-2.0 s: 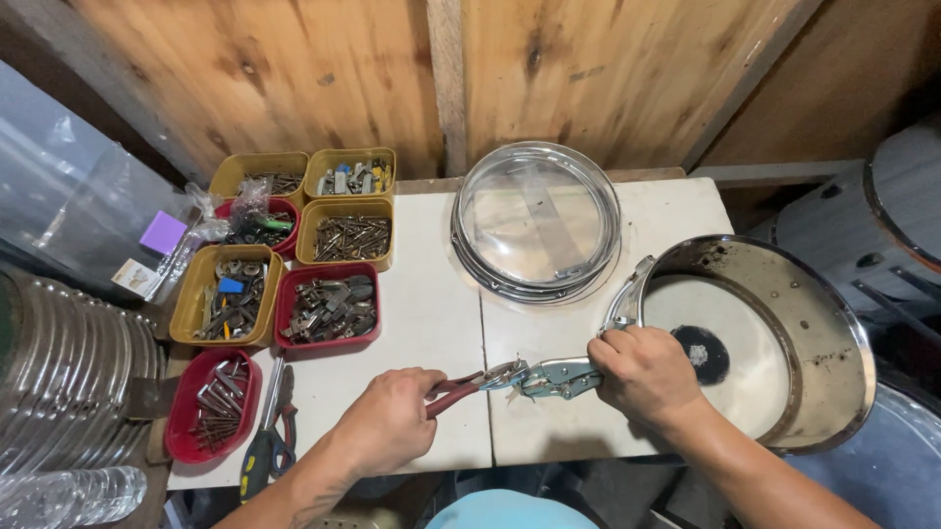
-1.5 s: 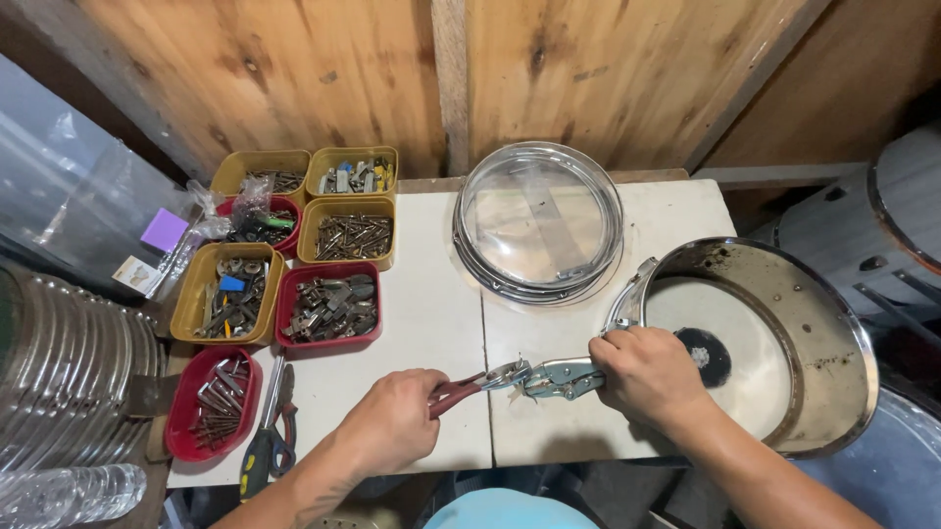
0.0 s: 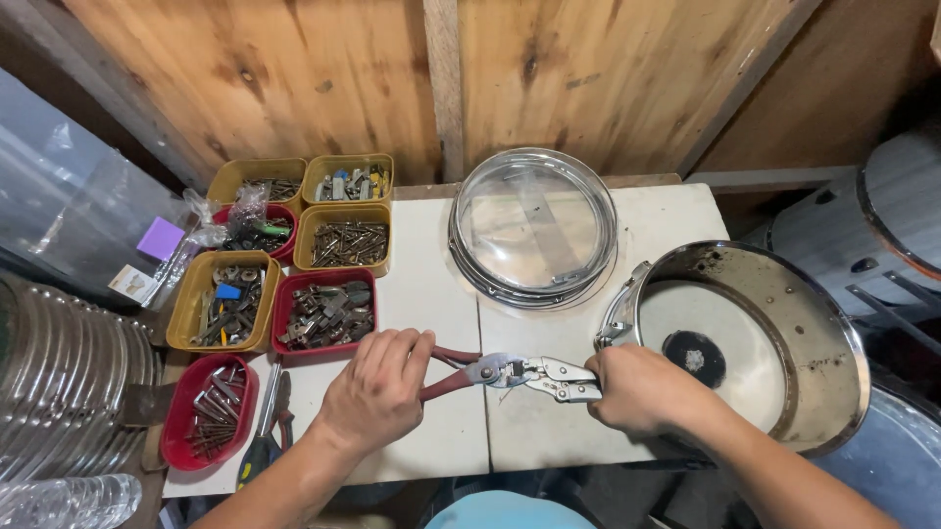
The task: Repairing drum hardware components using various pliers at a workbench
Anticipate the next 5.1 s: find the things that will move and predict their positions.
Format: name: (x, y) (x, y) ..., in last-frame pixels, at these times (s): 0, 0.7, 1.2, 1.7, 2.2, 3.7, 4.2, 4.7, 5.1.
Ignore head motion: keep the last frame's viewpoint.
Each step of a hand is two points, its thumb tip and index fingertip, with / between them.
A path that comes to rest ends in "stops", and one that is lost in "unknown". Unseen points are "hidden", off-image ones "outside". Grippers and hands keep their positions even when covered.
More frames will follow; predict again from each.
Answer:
red-handled slip-joint pliers: (465, 373) (473, 429) (481, 501) (476, 466) (481, 453) (417, 458) (427, 435) (434, 421) (447, 418)
metal locking pliers: (566, 381) (572, 438) (587, 479) (581, 450) (581, 438) (560, 496) (552, 471) (556, 458) (571, 452)
small bent metal bracket: (513, 378) (532, 440) (557, 473) (543, 439) (538, 434) (489, 470) (494, 450) (498, 443) (514, 424)
left hand: (400, 362)/(427, 336) (445, 405)/(442, 383) (507, 505)/(479, 459) (503, 469)/(464, 433) (443, 435)/(444, 424) (341, 386)/(372, 406) (357, 389)/(381, 387) (366, 379)/(395, 370) (393, 428)/(423, 353)
right hand: (606, 404)/(611, 404) (575, 496)/(603, 472) (594, 484)/(606, 491) (596, 444)/(586, 432) (589, 423)/(597, 398) outside/(598, 515) (591, 517)/(573, 459) (592, 495)/(571, 451) (601, 484)/(591, 477)

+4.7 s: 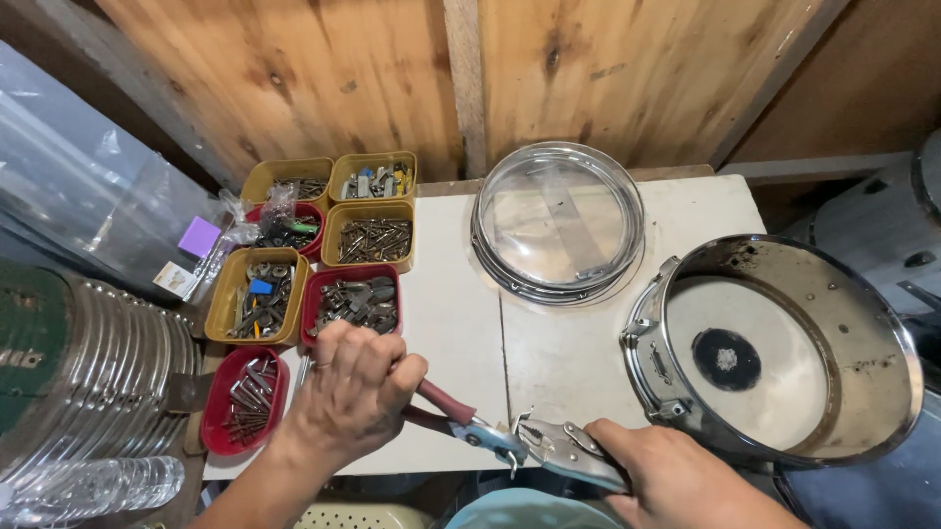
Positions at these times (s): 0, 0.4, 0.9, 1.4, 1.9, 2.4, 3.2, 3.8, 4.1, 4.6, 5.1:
red-handled slip-joint pliers: (453, 416) (465, 413) (465, 411) (463, 402) (436, 419) (454, 395) stops
metal locking pliers: (578, 456) (593, 450) (587, 435) (577, 398) (596, 385) (588, 373) (575, 392) (552, 390) (556, 389) (569, 409) (546, 401)
small bent metal bracket: (518, 439) (533, 421) (531, 404) (525, 374) (548, 348) (586, 308) (568, 321) (547, 320) (563, 321) (564, 343) (564, 334)
left hand: (387, 373)/(415, 365) (414, 421)/(442, 349) (409, 418)/(428, 372) (456, 427)/(417, 381) (430, 432)/(419, 450) (440, 410)/(429, 398) (570, 464)/(569, 430) (551, 444)/(549, 414) (556, 433)/(549, 418) (568, 464)/(554, 451) (538, 462)/(528, 459)
right hand: (614, 494)/(593, 449) (623, 483)/(613, 476) (621, 474)/(618, 466) (611, 434)/(614, 403) (599, 418)/(624, 400) (561, 393)/(581, 402) (570, 417)/(571, 418) (549, 424)/(545, 410) (556, 410)/(542, 400) (569, 330)/(562, 339) (547, 331)/(543, 338)

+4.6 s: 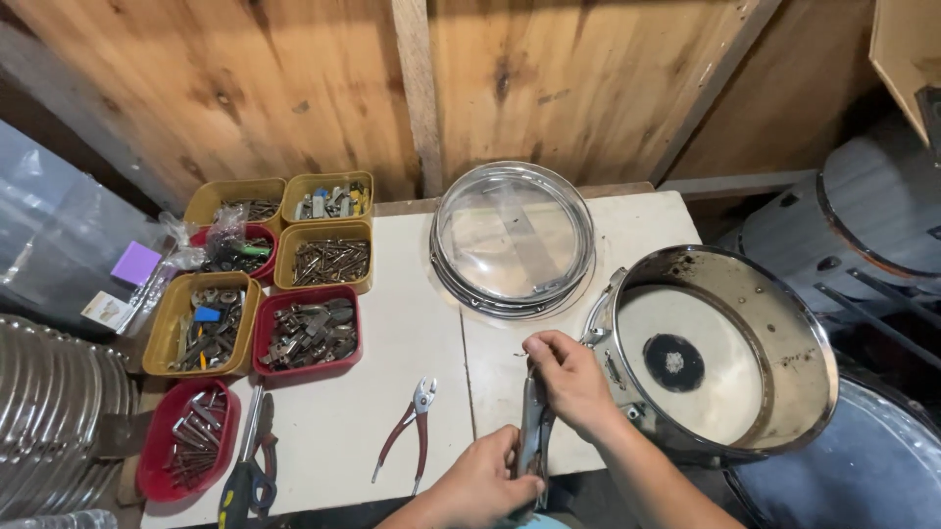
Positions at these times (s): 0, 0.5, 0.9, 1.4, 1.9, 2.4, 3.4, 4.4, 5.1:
metal locking pliers: (535, 419) (513, 413) (508, 412) (515, 403) (547, 388) (582, 381) (540, 381) (557, 426) (539, 428)
small bent metal bracket: (528, 354) (527, 346) (521, 343) (522, 340) (568, 324) (596, 303) (557, 288) (587, 341) (590, 336)
left hand: (537, 474)/(522, 463) (507, 475)/(497, 473) (498, 468)/(497, 467) (509, 464)/(503, 466) (557, 434)/(533, 449) (593, 442)/(587, 432) (544, 455)/(525, 388) (553, 516)/(554, 411) (542, 516)/(551, 422)
right hand: (532, 341)/(525, 351) (511, 343)/(507, 350) (505, 343)/(502, 349) (509, 341)/(505, 347) (548, 323)/(542, 329) (582, 295)/(574, 302) (565, 278)/(561, 285) (615, 291)/(561, 321) (608, 346)/(591, 333)

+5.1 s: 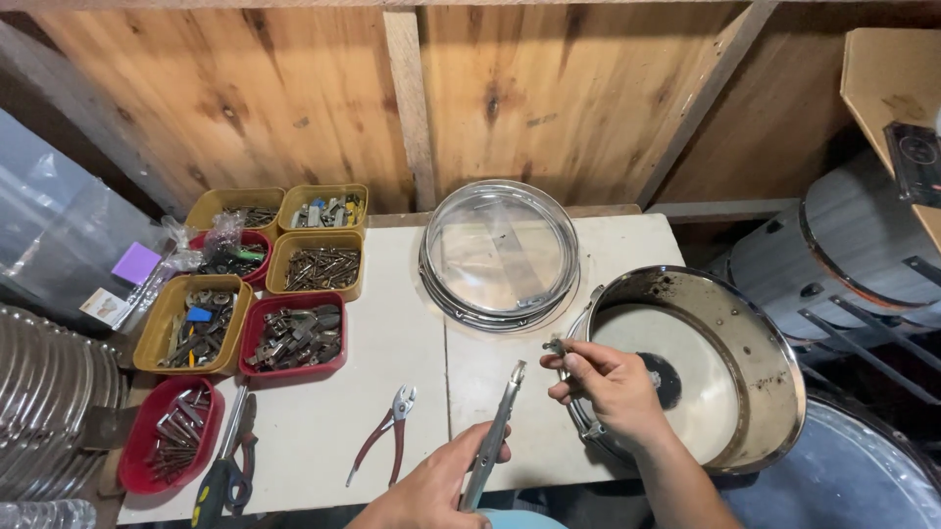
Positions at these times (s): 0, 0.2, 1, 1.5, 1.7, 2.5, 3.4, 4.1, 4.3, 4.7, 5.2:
metal locking pliers: (496, 433) (502, 437) (505, 436) (502, 437) (502, 437) (470, 407) (451, 374) (449, 372) (456, 375) (477, 393) (556, 392)
small bent metal bracket: (556, 347) (546, 347) (526, 363) (524, 363) (524, 363) (471, 342) (426, 313) (428, 310) (435, 312) (476, 336) (590, 337)
left hand: (490, 518)/(511, 429) (497, 519)/(516, 435) (496, 513)/(520, 441) (489, 501)/(519, 439) (489, 494)/(516, 440) (474, 458)/(491, 432) (472, 410)/(477, 390) (478, 398)/(472, 390) (483, 401)/(480, 395) (495, 421)/(499, 412) (516, 462)/(511, 410)
right hand: (571, 357)/(558, 345) (561, 361)/(557, 355) (544, 385)/(547, 372) (540, 388)/(544, 374) (538, 389)/(541, 375) (523, 403)/(522, 390) (467, 478)/(477, 483) (473, 477)/(471, 471) (467, 474)/(470, 486) (487, 462)/(485, 389) (523, 389)/(509, 372)

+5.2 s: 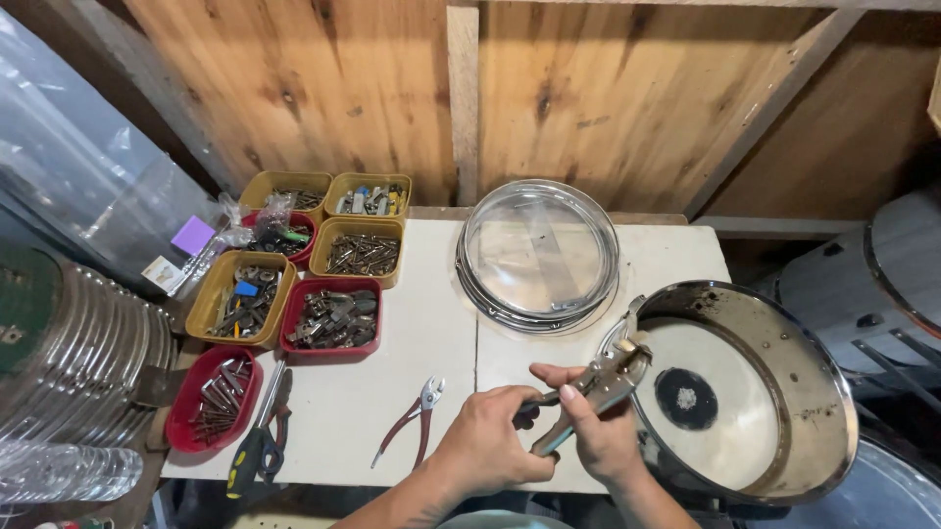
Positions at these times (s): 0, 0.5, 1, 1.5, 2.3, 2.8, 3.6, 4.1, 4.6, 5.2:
metal locking pliers: (591, 397) (648, 377) (571, 390) (563, 397) (592, 371) (518, 384) (539, 387) (544, 386) (594, 355) (599, 368)
small bent metal bracket: (632, 345) (698, 316) (572, 321) (560, 342) (616, 308) (487, 331) (537, 324) (544, 330) (619, 294) (645, 310)
left hand: (546, 462)/(542, 410) (571, 493)/(519, 370) (592, 501)/(564, 392) (587, 501)/(555, 401) (541, 406)/(524, 379) (550, 374)/(536, 384) (546, 435)/(559, 434) (566, 427)/(572, 417) (567, 453)/(547, 435) (560, 443)/(551, 442)
right hand: (558, 390)/(544, 372) (586, 392)/(592, 385) (535, 429)/(542, 424) (528, 433)/(543, 436) (559, 384)/(543, 376) (515, 422)/(499, 440) (562, 391)/(504, 401) (565, 402)/(529, 456) (580, 355)/(549, 365) (561, 376)/(557, 372)

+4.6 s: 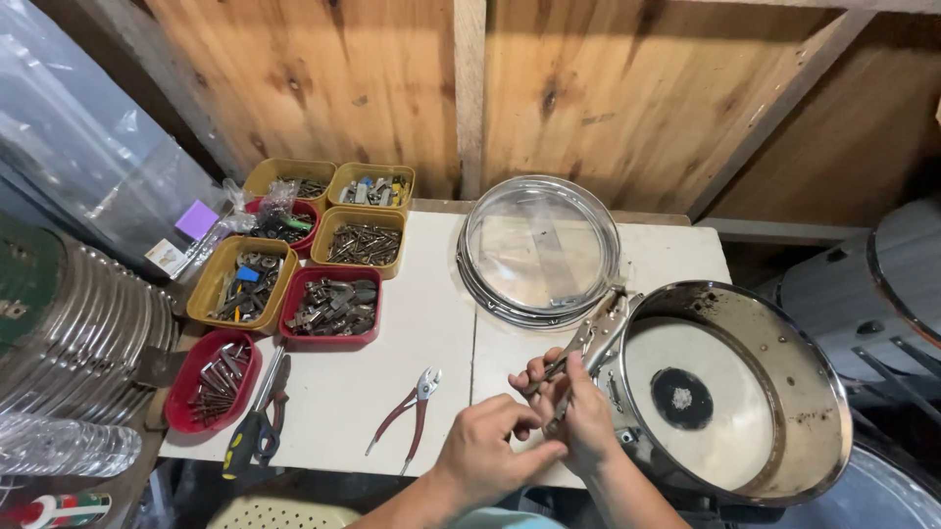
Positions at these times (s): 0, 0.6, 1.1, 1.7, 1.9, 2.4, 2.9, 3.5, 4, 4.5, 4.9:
red-handled slip-joint pliers: (416, 403) (416, 403) (416, 403) (416, 403) (416, 403) (422, 398) (414, 399) (440, 396) (450, 363) (456, 372) (452, 377)
metal locking pliers: (591, 350) (596, 362) (534, 375) (525, 373) (542, 375) (546, 385) (547, 393) (566, 403) (558, 431) (547, 439) (546, 437)
small bent metal bracket: (617, 289) (643, 306) (527, 322) (516, 320) (529, 316) (515, 342) (514, 341) (524, 356) (509, 389) (500, 403) (496, 405)
left hand: (560, 445)/(541, 426) (553, 435)/(544, 434) (572, 428)/(529, 410) (554, 428)/(531, 409) (477, 391)/(460, 376) (430, 419)/(414, 398) (409, 436)/(402, 417) (447, 431)/(453, 429) (392, 374)/(437, 336) (401, 367)/(431, 356) (397, 372)/(436, 349)
right hand: (576, 349)/(546, 358) (557, 369)/(553, 365) (513, 404)/(515, 392) (519, 424)/(505, 409) (520, 405)/(521, 393) (542, 418)/(543, 403) (547, 432)/(532, 426) (578, 442)/(556, 448) (568, 468)/(550, 471) (551, 488)/(560, 490) (548, 473)/(565, 479)

